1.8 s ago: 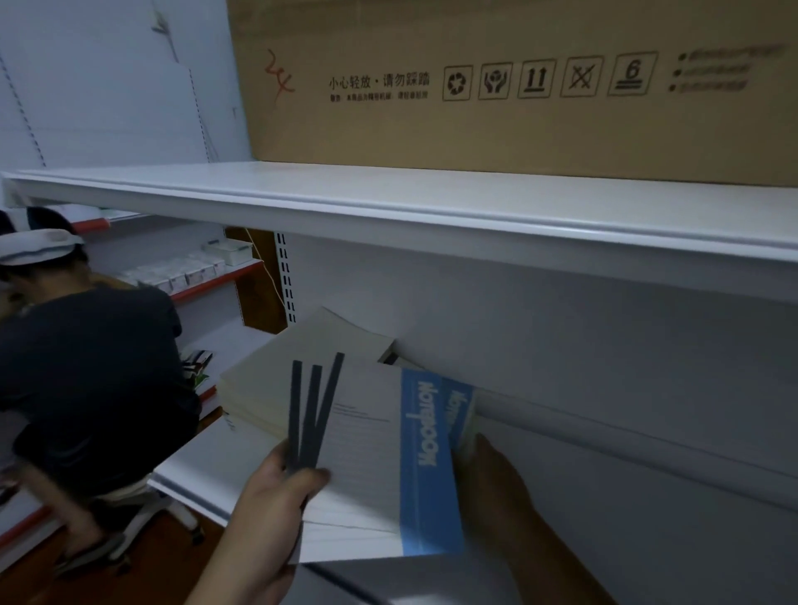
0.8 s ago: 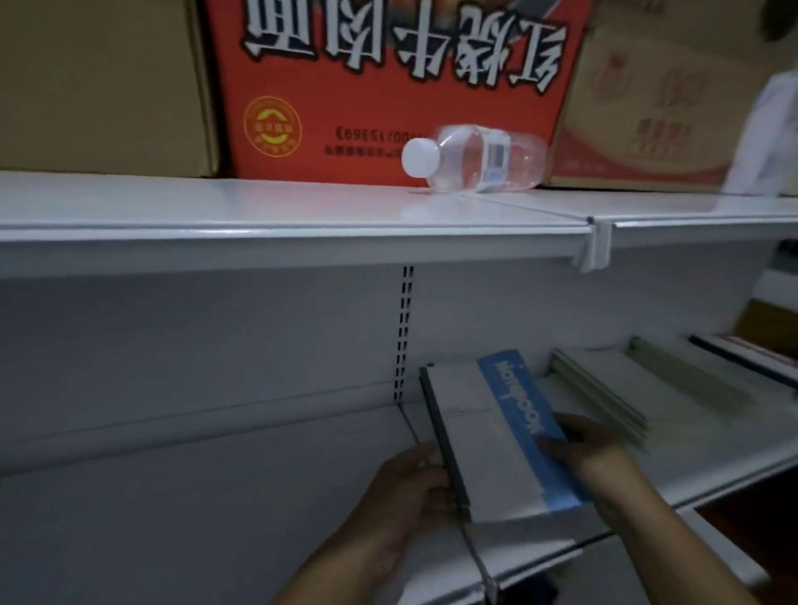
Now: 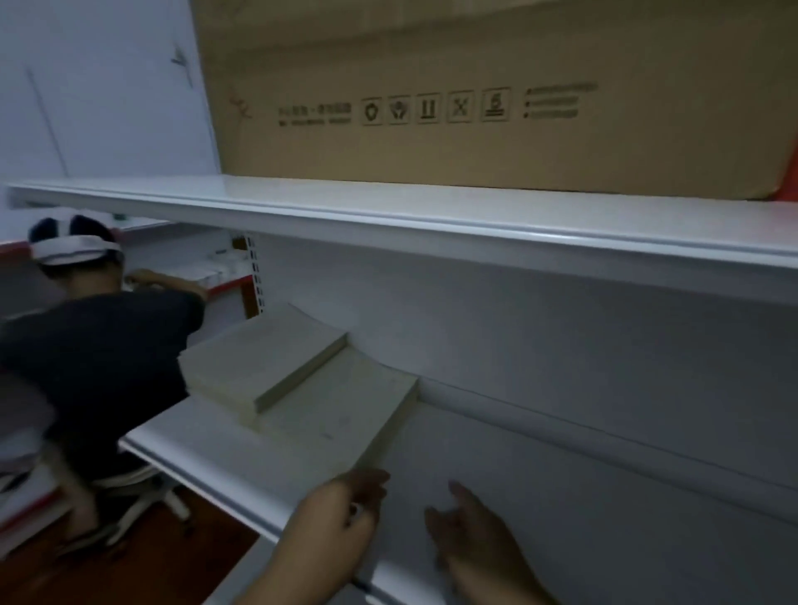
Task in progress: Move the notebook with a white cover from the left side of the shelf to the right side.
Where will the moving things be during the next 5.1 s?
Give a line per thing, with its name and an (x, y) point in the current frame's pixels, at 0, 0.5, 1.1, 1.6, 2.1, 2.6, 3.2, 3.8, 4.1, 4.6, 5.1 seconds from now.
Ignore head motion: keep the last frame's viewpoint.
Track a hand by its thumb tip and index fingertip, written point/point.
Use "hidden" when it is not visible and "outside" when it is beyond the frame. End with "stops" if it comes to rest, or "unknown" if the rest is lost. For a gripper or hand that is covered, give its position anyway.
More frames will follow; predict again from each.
bunch of white speckled notebooks: (334, 409) (350, 430) (245, 383) (264, 403) (259, 398) (262, 409) (641, 562) outside stops
bunch of white speckled notebooks: hidden hidden hidden hidden hidden hidden (343, 412) (343, 412) (343, 412) (360, 430) (273, 388)
left hand: (393, 503)/(408, 481) (281, 424)/(290, 455) (214, 395)/(209, 361) (231, 407)/(235, 376) (230, 393)/(236, 377) (232, 402)/(241, 382) (602, 532)/(607, 535) (606, 508)/(599, 475) (365, 447)/(371, 435) (279, 420)/(272, 457) (242, 405)/(246, 380)
right hand: (421, 507)/(439, 472) (384, 454)/(376, 451) (392, 437)/(388, 449) (346, 399)/(381, 411) (356, 409)/(350, 416) (418, 430)/(427, 434) (715, 594)/(695, 580) (702, 557)/(710, 516) (395, 443)/(420, 425) (398, 443)/(394, 440) (370, 391)/(358, 408)

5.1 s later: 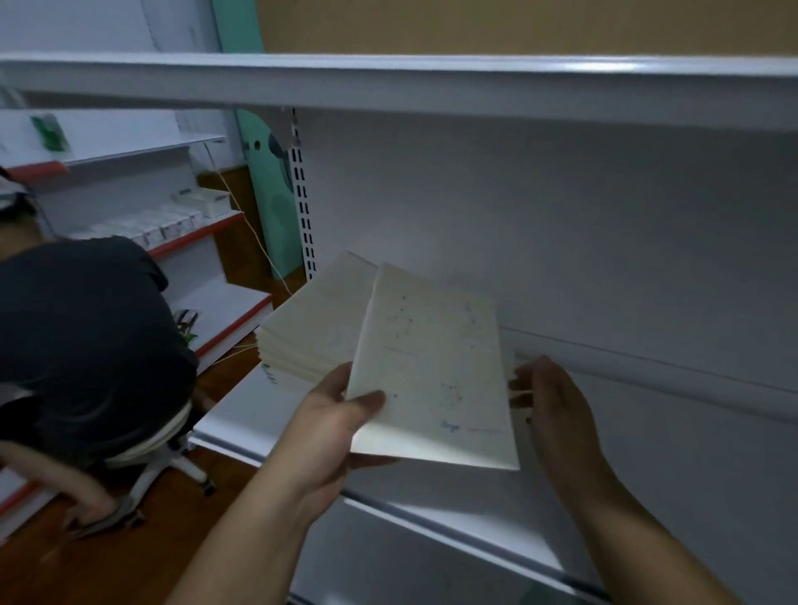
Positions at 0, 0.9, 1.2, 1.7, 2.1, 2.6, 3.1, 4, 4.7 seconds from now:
bunch of white speckled notebooks: (431, 368) (424, 360) (389, 360) (402, 360) (601, 413) outside outside hidden hidden
white speckled notebook: hidden hidden hidden hidden (427, 387) (427, 387) (427, 387) (447, 385) (686, 381)
left hand: (388, 391)/(389, 360) (386, 388)/(382, 354) (350, 392)/(351, 356) (360, 379)/(360, 353) (575, 440)/(559, 402) outside outside (435, 417)/(442, 410) (690, 368)/(706, 350)
right hand: (529, 360)/(507, 379) (517, 348)/(477, 367) (460, 421)/(507, 364) (617, 422)/(603, 387) (668, 462)/(642, 439) outside outside (474, 395)/(471, 385) outside

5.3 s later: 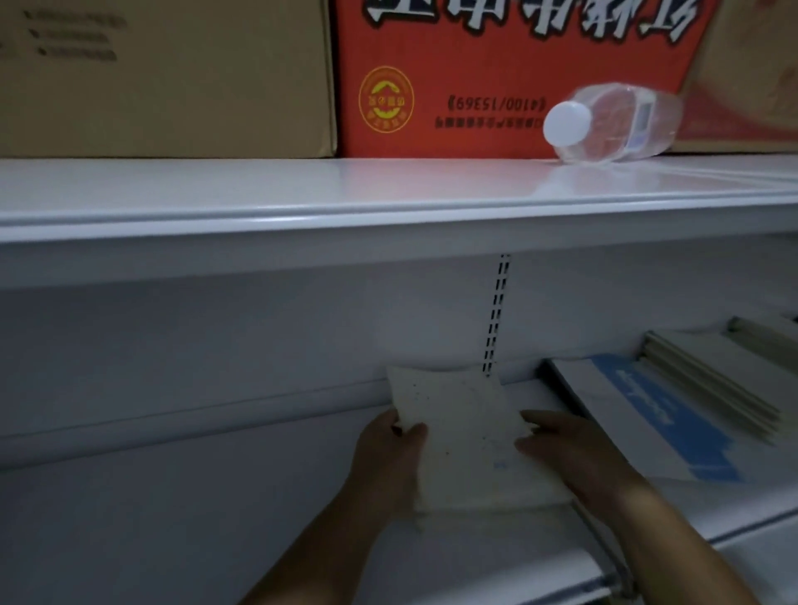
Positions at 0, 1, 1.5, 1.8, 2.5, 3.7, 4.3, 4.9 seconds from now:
bunch of white notebooks: hidden outside outside outside outside outside (280, 503) (303, 484)
left hand: (423, 429)/(428, 420) outside outside outside outside outside (151, 504)/(184, 517) (227, 570)/(237, 462)
right hand: (518, 452)/(500, 435) outside outside outside outside outside (289, 515)/(274, 500) (307, 483)/(339, 434)

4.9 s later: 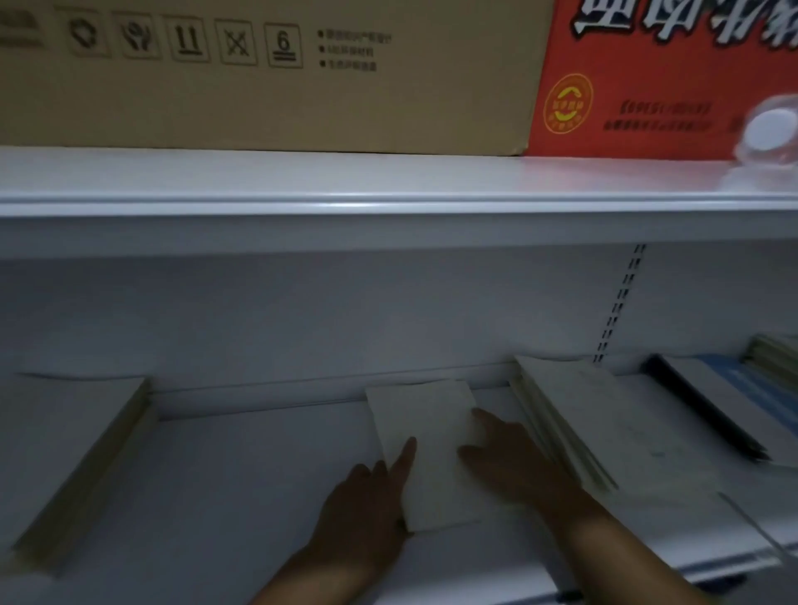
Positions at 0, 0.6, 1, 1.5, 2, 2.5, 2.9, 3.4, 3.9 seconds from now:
bunch of white notebooks: (436, 452) (394, 417) (394, 417) (394, 417) (394, 417) (394, 417) hidden hidden hidden
bunch of white notebooks: (60, 459) outside outside outside outside (28, 479) (392, 455) (424, 441) (424, 441)
bunch of white notebooks: hidden hidden hidden hidden hidden (44, 476) (44, 476) (44, 476) (123, 469)
left hand: (419, 510)/(420, 421) outside outside outside outside outside (352, 481)/(349, 462) (292, 481)/(306, 464) outside
right hand: (461, 447)/(476, 408) (22, 468)/(66, 507) outside (109, 450)/(99, 453) (41, 481)/(84, 494) (177, 468)/(151, 474) (453, 458)/(436, 447) (309, 476)/(310, 445) (73, 494)/(96, 487)

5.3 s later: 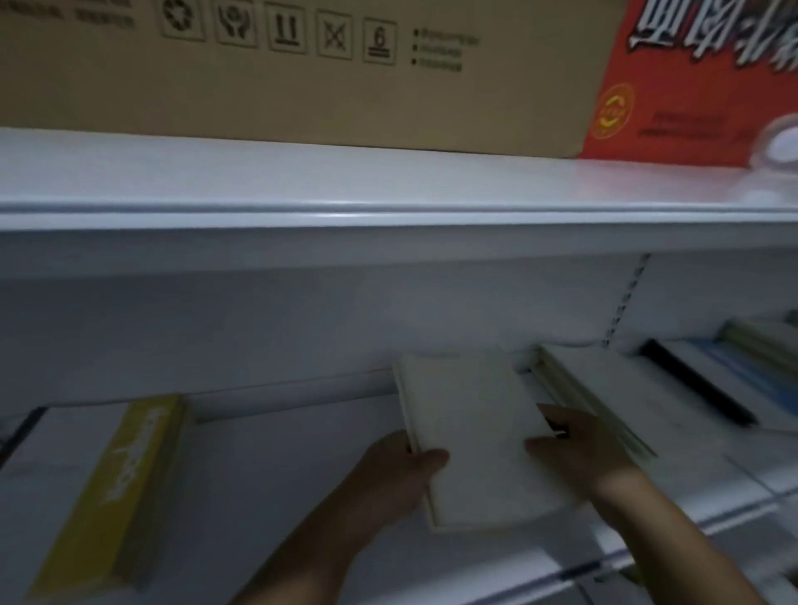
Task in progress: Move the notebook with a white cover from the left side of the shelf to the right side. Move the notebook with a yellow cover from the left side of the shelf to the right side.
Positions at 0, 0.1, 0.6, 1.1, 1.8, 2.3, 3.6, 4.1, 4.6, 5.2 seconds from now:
bunch of white notebooks: (480, 437) (493, 438) (337, 417) stops
bunch of yellow-cover notebooks: (81, 493) (81, 493) (81, 493) (125, 465) outside outside (303, 494) (315, 469) stops
bunch of yellow-cover notebooks: hidden hidden hidden hidden hidden hidden (21, 506) (21, 506) (69, 515) outside
left hand: (438, 448)/(436, 451) (464, 441)/(439, 444) (144, 455)/(132, 487) outside outside outside (262, 472)/(267, 454) (242, 471)/(247, 439) outside outside
right hand: (533, 448)/(511, 424) (542, 453)/(526, 432) (201, 462)/(221, 433) (124, 487)/(106, 499) (232, 470)/(225, 477) (165, 485)/(188, 458) (340, 522)/(334, 487) (301, 481)/(311, 448) (175, 488)/(155, 502) (133, 527)/(115, 517)

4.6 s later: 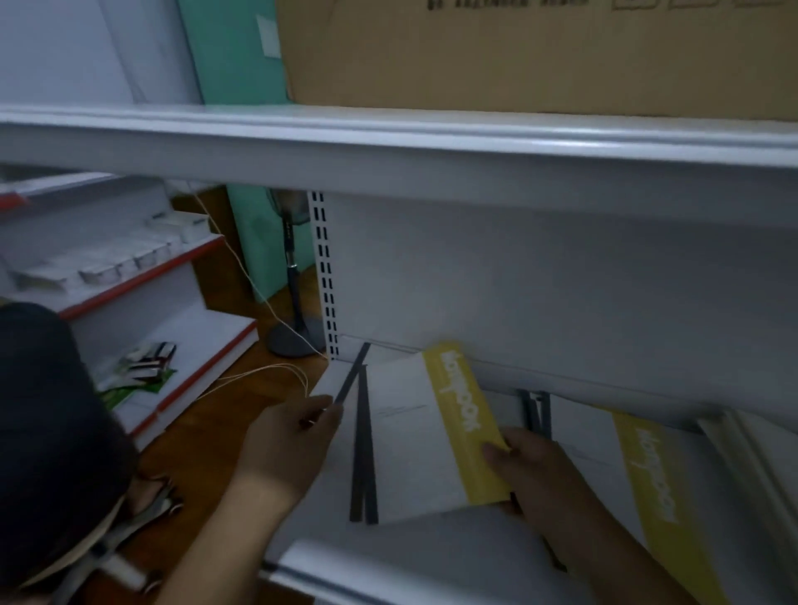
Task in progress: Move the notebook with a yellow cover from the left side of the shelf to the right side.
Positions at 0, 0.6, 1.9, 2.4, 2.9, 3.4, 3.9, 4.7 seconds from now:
bunch of yellow-cover notebooks: (426, 434) (400, 440) (355, 441) (372, 444) (638, 492) (621, 471) stops
yellow-cover notebook: hidden hidden (438, 387) (557, 430) hidden hidden hidden hidden
yellow-cover notebook: hidden hidden hidden hidden (392, 419) (396, 410) (363, 411) (291, 412)
yellow-cover notebook: hidden hidden hidden hidden hidden hidden (437, 375) (461, 428)
left hand: (340, 404)/(350, 408) (354, 415)/(374, 411) (307, 431)/(306, 410) (344, 431)/(343, 399) (597, 464)/(577, 429) (390, 423)/(408, 414) (329, 432)/(333, 391) (265, 416)/(261, 370)
right hand: (476, 441)/(461, 447) (475, 467)/(451, 449) (434, 417)/(420, 446) (612, 447)/(603, 462) (682, 524)/(672, 523) (423, 426)/(445, 413) (431, 399)/(429, 398) (486, 424)/(478, 418)

